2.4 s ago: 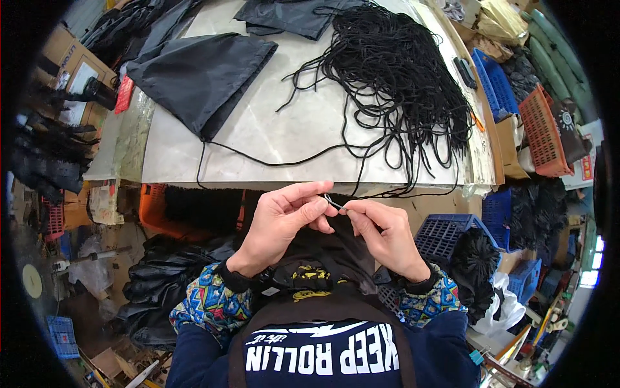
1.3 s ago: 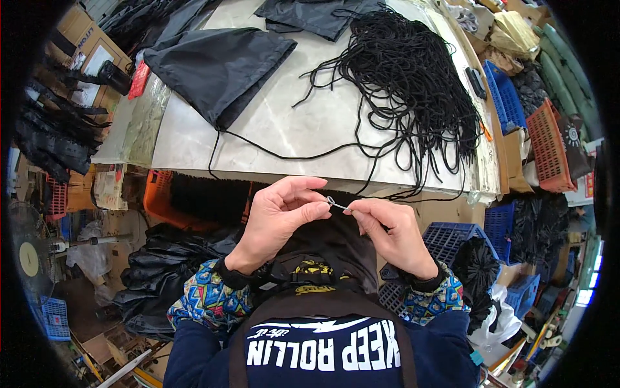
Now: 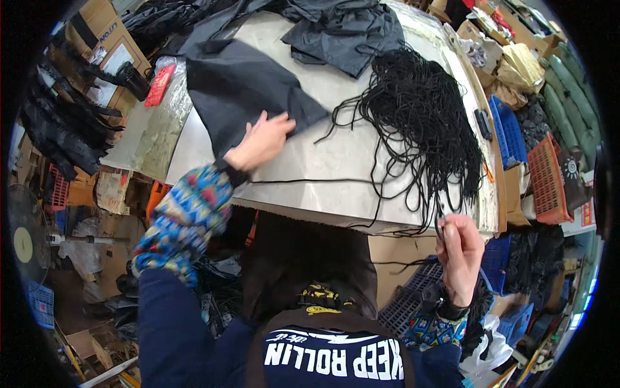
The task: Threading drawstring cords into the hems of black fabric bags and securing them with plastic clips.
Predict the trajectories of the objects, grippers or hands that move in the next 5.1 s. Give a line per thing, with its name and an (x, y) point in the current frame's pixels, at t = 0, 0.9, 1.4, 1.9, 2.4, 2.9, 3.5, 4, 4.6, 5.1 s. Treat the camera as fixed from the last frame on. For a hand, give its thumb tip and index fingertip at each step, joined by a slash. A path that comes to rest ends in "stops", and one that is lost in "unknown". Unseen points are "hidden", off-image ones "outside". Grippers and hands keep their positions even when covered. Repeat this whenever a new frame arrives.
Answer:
black fabric drawstring bag: (242, 97) (273, 151) (267, 150) (254, 147) (178, 170) (158, 202) (195, 167) (344, 105) (310, 129) (329, 162)
metal threading needle: (440, 213) (342, 212) (329, 209) (311, 219) (381, 204) (410, 197) (360, 184) hidden hidden (337, 169)
black drawstring cord: (325, 180) (357, 192) (349, 190) (331, 182) (330, 191) (366, 188) (237, 169) (262, 112) (397, 238) (221, 153)
left hand: (267, 141)/(277, 131) (301, 209)/(307, 215) (286, 204)/(288, 216) (290, 198)/(294, 204) (286, 172)/(293, 182) (279, 140)/(306, 154) (327, 153)/(328, 179) (362, 178)/(354, 183) (226, 163)/(229, 160) (298, 251)/(299, 241)
right hand: (446, 227)/(438, 224) (332, 221)/(333, 209) (317, 218)/(329, 217) (324, 229)/(326, 226) (389, 211)/(386, 202) (417, 209)/(412, 204) (369, 198)/(362, 204) (397, 128)/(396, 107) (544, 255)/(540, 249) (347, 181)/(339, 188)

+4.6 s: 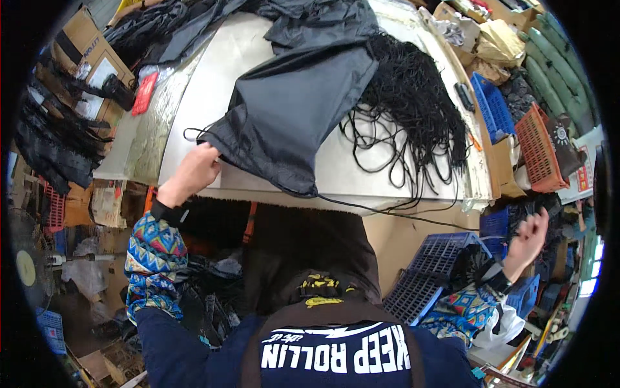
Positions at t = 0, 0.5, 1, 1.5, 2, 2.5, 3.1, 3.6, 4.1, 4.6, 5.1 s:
black fabric drawstring bag: (289, 116) (308, 132) (302, 136) (296, 130) (298, 128) (303, 128) (325, 115) (350, 142) (365, 152) (300, 194) (269, 214)
metal threading needle: hidden (319, 151) (319, 147) (332, 206) (325, 210) (352, 209) (348, 212) (353, 144) (353, 52) (540, 90) (501, 135)
black drawstring cord: (387, 212) (206, 149) (215, 132) (219, 129) (218, 131) (210, 138) (215, 115) (267, 110) (263, 154) (408, 108) (304, 152)
left hand: (213, 160)/(215, 156) (292, 237)/(292, 227) (318, 222)/(313, 221) (295, 190)/(297, 200) (312, 192)/(311, 206) (299, 169)/(306, 185) (318, 167)/(320, 161) (335, 194)/(328, 197) (342, 193)/(333, 196) (255, 168)/(230, 148) (197, 150)/(206, 154)
right hand: (541, 214)/(537, 209) (330, 161)/(324, 169) (328, 154)/(320, 162) (346, 222)/(343, 215) (328, 224)/(328, 213) (361, 221)/(355, 212) (352, 220)/(347, 219) (314, 31)/(310, 44) (346, 50)/(343, 66) (569, 64)/(557, 50) (506, 142)/(499, 130)

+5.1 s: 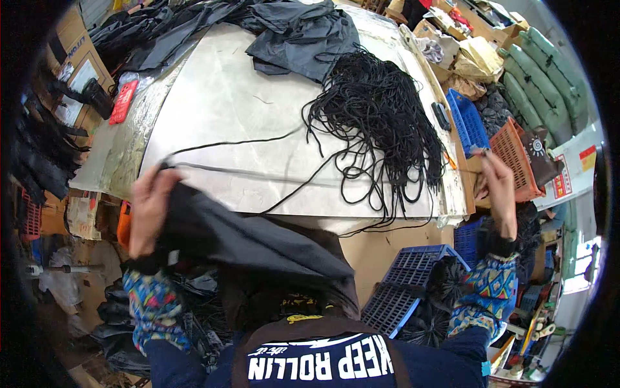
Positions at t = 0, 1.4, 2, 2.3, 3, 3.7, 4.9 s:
black fabric drawstring bag: (247, 242) (113, 294) (103, 282) (128, 86) (153, 110) (126, 120) (126, 120)
metal threading needle: (479, 152) (281, 124) (330, 76) hidden hidden (374, 190) hidden
black drawstring cord: (281, 178) (224, 158) hidden hidden hidden hidden hidden
left hand: (171, 173)/(179, 175) (59, 283)/(61, 277) (42, 242)/(33, 227) (42, 131)/(41, 134) (120, 127)/(111, 116) (304, 127)/(300, 120) unknown
right hand: (483, 159)/(476, 148) (283, 146)/(280, 121) (333, 87)/(338, 81) (396, 46)/(378, 66) (483, 167)/(462, 174) (383, 197)/(380, 185) (421, 173)/(389, 177)

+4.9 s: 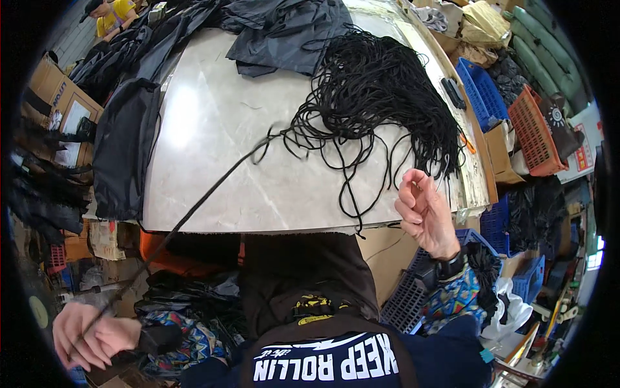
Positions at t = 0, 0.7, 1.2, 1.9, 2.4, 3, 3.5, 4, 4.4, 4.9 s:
metal threading needle: hidden (341, 125) (286, 149) (293, 155) (279, 159) (339, 127) (374, 99) (395, 81) (411, 94) (404, 111)
black drawstring cord: (199, 204) (302, 212) (254, 176) (279, 180) (284, 172) (236, 159) (241, 161) hidden hidden hidden
right hand: (429, 175)/(393, 181) (352, 129)/(351, 130) (302, 160)/(301, 152) (306, 152)/(312, 150) (292, 174)/(293, 170) (347, 138)/(348, 134) (380, 115)/(381, 107) (393, 99)/(393, 102) (408, 114)/(406, 111) (412, 128)/(411, 122)

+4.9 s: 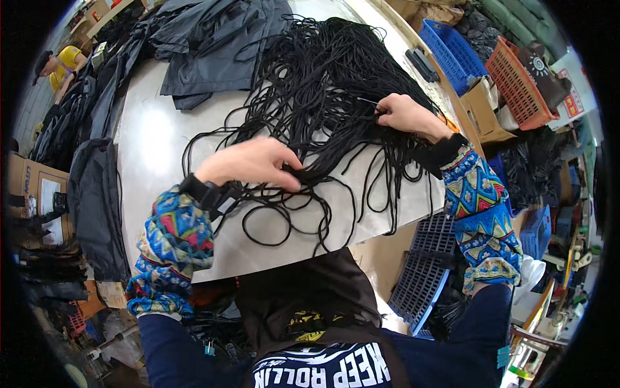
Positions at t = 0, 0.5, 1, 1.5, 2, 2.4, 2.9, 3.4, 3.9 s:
metal threading needle: (368, 101) (361, 96) (374, 80) (387, 64) (406, 103) (376, 110) (387, 83) (389, 124) (361, 134)
pile of black cords: (329, 87) (319, 93) (327, 81) (331, 83) (348, 91) (326, 87) (343, 90) (338, 89) (328, 96)
left hand: (294, 178)/(299, 166) (260, 102)/(255, 102) (267, 95)/(262, 87) (236, 160)/(241, 143) (290, 150)/(300, 140) (342, 159)/(339, 144) (344, 93)/(340, 80) (257, 104)/(259, 106) (327, 190)/(311, 183)
right hand: (380, 120)/(379, 111) (368, 115)/(370, 114) (359, 58)/(364, 59) (393, 88)/(395, 81) (415, 122)/(419, 118) (388, 121)/(393, 117) (392, 111)/(391, 104) (404, 132)/(399, 115) (378, 145)/(375, 135)

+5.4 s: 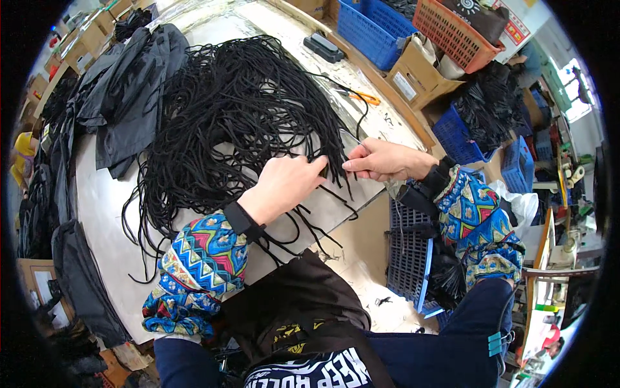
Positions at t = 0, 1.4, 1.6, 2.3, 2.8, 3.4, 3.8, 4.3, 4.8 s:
metal threading needle: hidden (297, 129) (297, 151) (299, 261) (255, 304) (251, 313) (243, 312) (251, 312) (252, 310)
pile of black cords: (237, 116) (255, 95) stops
black drawstring cord: hidden (152, 173) (197, 299) (167, 301) (204, 281) stops
left hand: (319, 176)/(316, 163) (143, 179)/(157, 158) (146, 292)/(144, 265) (198, 332)/(205, 327) (231, 314)/(238, 307) (234, 317)/(240, 306) (221, 319)/(231, 306) (228, 316)/(237, 310) (226, 317)/(237, 308)
right hand: (344, 167)/(358, 177) (293, 171)/(291, 163) (214, 316)/(201, 296) (332, 250)/(293, 244) (273, 317)/(271, 316) (269, 324)/(265, 321) (264, 323)/(258, 321) (270, 322)/(266, 320) (271, 320)/(265, 319)

